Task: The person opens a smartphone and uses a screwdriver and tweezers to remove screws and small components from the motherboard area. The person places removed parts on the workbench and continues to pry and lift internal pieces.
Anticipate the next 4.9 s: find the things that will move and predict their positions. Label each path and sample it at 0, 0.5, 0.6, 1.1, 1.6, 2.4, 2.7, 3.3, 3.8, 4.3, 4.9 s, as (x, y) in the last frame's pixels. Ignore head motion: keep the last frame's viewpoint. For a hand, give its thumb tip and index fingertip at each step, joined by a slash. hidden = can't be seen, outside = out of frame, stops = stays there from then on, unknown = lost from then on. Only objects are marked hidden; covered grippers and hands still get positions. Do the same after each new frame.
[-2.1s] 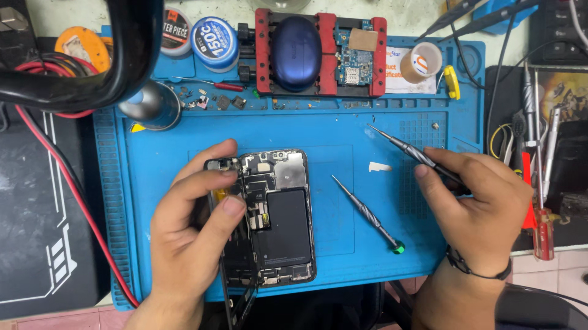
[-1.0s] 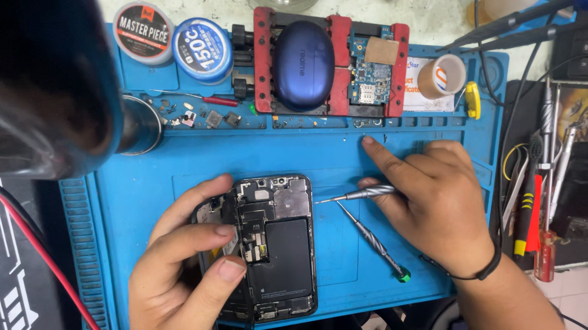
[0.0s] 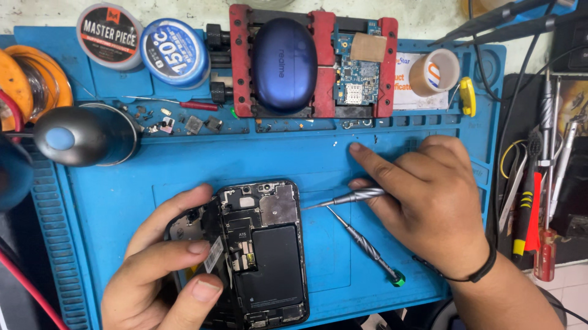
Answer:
opened black smartphone: (250, 255) (250, 254) (249, 254) (250, 254) (249, 254) (255, 283) (254, 285) (259, 262) stops
silver screwdriver with dark end cap: (367, 193) (374, 195) (386, 192) (433, 162) (421, 163) (357, 222) (341, 224) (329, 232) (320, 240) stops
left hand: (217, 281)/(201, 247) (213, 283)/(198, 246) (212, 281)/(199, 248) (210, 282)/(198, 247) (209, 281)/(197, 250) (260, 274)/(251, 237) (260, 275)/(252, 241) (249, 273)/(245, 249) (244, 279)/(237, 255) stops
right hand: (359, 188)/(355, 153) (367, 191)/(367, 158) (373, 198)/(379, 163) (427, 173)/(457, 159) (419, 176)/(438, 155) (357, 241)/(352, 207) (346, 243)/(342, 211) (336, 252)/(334, 216) (332, 262)/(330, 223) stops

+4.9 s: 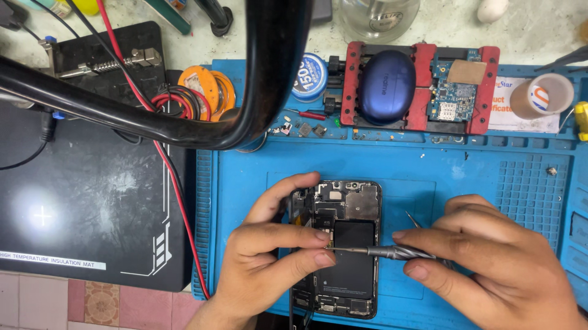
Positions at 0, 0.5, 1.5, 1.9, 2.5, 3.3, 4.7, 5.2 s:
opened black smartphone: (340, 253) (340, 253) (342, 252) (338, 257) (330, 264) (333, 258) (326, 263) (323, 264)
silver screwdriver with dark end cap: (400, 252) (398, 250) (446, 240) (486, 242) (377, 237) (352, 205) (457, 313) (416, 303)
left hand: (329, 265)/(325, 244) (329, 263)/(326, 242) (329, 248)/(310, 185) (333, 229)/(315, 169) (322, 216)/(317, 163) (322, 216)/(312, 165) (317, 217)/(312, 164) (317, 217)/(312, 163)
right hand: (411, 276)/(409, 236) (411, 272)/(408, 234) (458, 264)/(446, 230) (518, 279)/(518, 240) (404, 249)/(399, 237) (369, 209)/(359, 201) (478, 280)/(412, 224) (431, 267)/(385, 212)

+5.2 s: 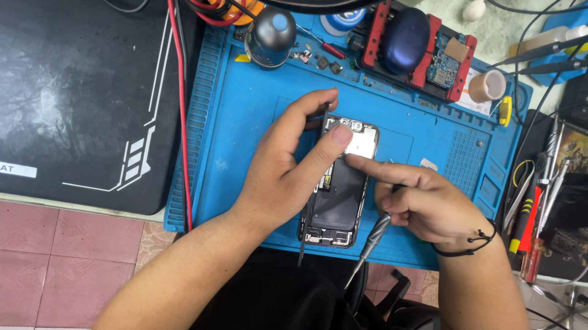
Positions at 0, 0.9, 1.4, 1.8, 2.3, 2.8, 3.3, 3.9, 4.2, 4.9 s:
silver screwdriver with dark end cap: (375, 237) (371, 238) (369, 245) (368, 241) (367, 239) (380, 253) (376, 255) (375, 252) (393, 249) (442, 167)
left hand: (345, 135)/(336, 92) (343, 137)/(336, 93) (343, 136)/(335, 93) (342, 137)/(335, 93) (340, 141)/(332, 97) (339, 146)/(331, 105) (337, 151)/(327, 109) (337, 149)/(328, 106) (338, 147)/(328, 104) (343, 136)/(333, 94)
right hand: (393, 206)/(356, 166) (388, 208)/(352, 159) (380, 204)/(341, 160) (382, 203)/(344, 164) (383, 207)/(345, 167) (390, 225)/(347, 169) (384, 227)/(341, 170) (384, 227)/(343, 171) (402, 225)/(362, 173) (456, 174)/(472, 163)

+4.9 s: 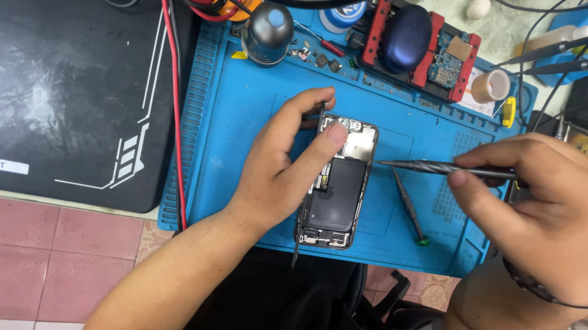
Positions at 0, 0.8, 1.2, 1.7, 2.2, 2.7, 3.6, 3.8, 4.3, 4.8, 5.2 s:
silver screwdriver with dark end cap: (441, 168) (384, 156) (380, 154) (374, 146) (370, 148) (366, 149) (448, 195) (395, 230) (368, 231) (456, 219) (455, 230)
left hand: (340, 135)/(331, 92) (343, 134)/(335, 91) (344, 134)/(337, 94) (345, 133)/(336, 91) (343, 133)/(336, 92) (342, 133)/(337, 93) (341, 133)/(334, 92) (338, 132)/(332, 90) (338, 133)/(333, 92) (336, 132)/(331, 91) (319, 134)/(315, 92)
right hand: (455, 176)/(472, 165) (398, 163)/(408, 151) (392, 164)/(400, 151) (370, 157)/(377, 126) (374, 159)/(372, 123) (371, 157)/(367, 123) (467, 176)/(448, 132) (415, 201)/(373, 155) (370, 208)/(334, 149) (489, 236)/(480, 215) (466, 253)/(475, 242)

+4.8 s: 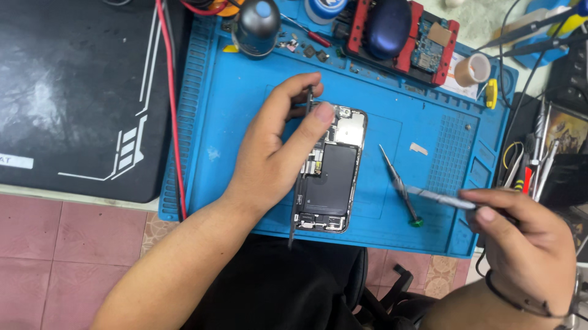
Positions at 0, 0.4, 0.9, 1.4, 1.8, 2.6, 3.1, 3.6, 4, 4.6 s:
silver screwdriver with dark end cap: (448, 200) (459, 211) (447, 198) (445, 196) (448, 195) (454, 219) stops
left hand: (326, 114)/(320, 78) (310, 118)/(305, 79) (309, 117)/(305, 85) (308, 110)/(306, 69) (305, 108)/(305, 73) (299, 110)/(303, 77) (303, 111)/(304, 78) (315, 110)/(316, 79) (320, 108)/(320, 77) (322, 108)/(321, 75)
right hand: (480, 213)/(471, 194) (460, 233)/(469, 222) (437, 221)/(449, 214) (436, 216)/(448, 208) (436, 213)/(452, 208) (446, 170)/(453, 156) (425, 159)/(430, 149) (355, 125)/(353, 89) (345, 117)/(328, 78) (341, 115)/(330, 82)

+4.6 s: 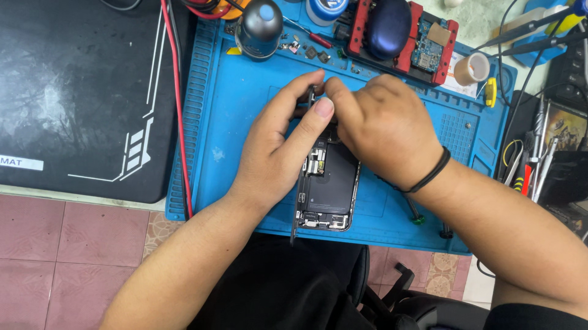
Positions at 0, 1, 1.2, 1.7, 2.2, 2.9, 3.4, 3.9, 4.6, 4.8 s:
right hand: (343, 115)/(332, 82) (350, 132)/(334, 113) (349, 131)/(331, 106) (346, 116)/(332, 93) (341, 120)/(331, 99) (333, 108)/(328, 88) (339, 102)/(340, 81) (349, 109)/(348, 81) (343, 97)/(339, 77) (349, 93)/(348, 76)

